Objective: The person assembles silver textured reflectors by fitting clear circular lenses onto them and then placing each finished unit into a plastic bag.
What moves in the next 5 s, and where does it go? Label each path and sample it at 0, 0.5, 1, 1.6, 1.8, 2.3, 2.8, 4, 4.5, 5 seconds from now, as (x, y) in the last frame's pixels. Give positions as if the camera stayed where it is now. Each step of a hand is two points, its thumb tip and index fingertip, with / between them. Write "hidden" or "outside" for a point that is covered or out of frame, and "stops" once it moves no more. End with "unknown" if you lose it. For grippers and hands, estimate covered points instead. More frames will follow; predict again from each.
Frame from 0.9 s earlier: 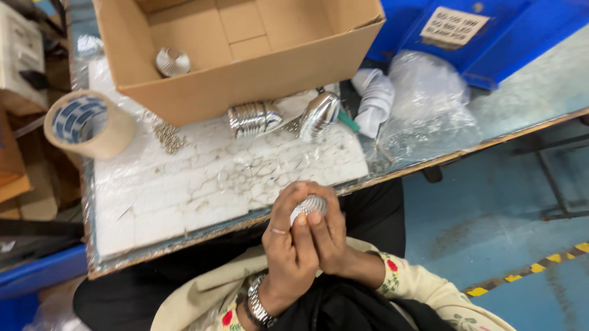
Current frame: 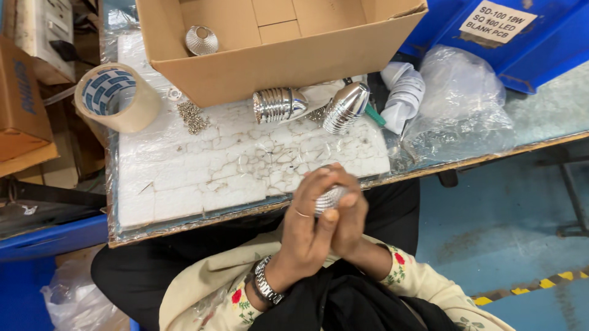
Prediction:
clear circular lens: hidden hidden hidden (240, 150) (242, 154) (279, 165) (292, 169) (300, 176) stops
left hand: (331, 205)/(332, 183) (335, 203)/(333, 186) (264, 16)/(254, 17) (223, 160)/(215, 146) (228, 163)/(223, 139) (278, 176)/(256, 144) (297, 190)/(277, 154) (298, 194)/(288, 159) (300, 193)/(291, 161) (299, 188)/(294, 172)
right hand: (348, 201)/(323, 179) (344, 211)/(332, 182) (325, 161)/(326, 129) (253, 161)/(243, 137) (254, 173)/(244, 142) (283, 153)/(275, 152) (303, 169)/(298, 172) (310, 173)/(305, 175) (310, 171)/(310, 177) (304, 183)/(308, 183)

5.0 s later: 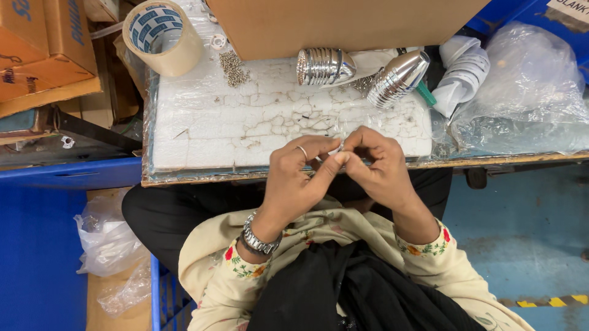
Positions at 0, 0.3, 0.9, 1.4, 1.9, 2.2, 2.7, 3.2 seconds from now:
clear circular lens: (338, 146) (334, 151) (341, 143) (376, 124) (340, 140) (332, 144) (336, 144) (340, 147)
clear plastic film piece: hidden hidden (326, 145) (312, 174) (325, 156) (323, 150) (331, 150) (333, 148)
left hand: (341, 159)/(337, 141) (322, 150)/(322, 142) (318, 140)/(314, 137) (305, 146)/(308, 149) (317, 137)/(320, 141) (320, 137)/(321, 139) (323, 141)/(328, 149) (323, 145)/(322, 155)
right hand: (343, 155)/(347, 156) (343, 160)/(345, 161) (333, 161)/(349, 125) (387, 124)/(389, 121) (351, 143)/(345, 131) (335, 160)/(342, 130) (329, 165)/(338, 123) (337, 170)/(348, 134)

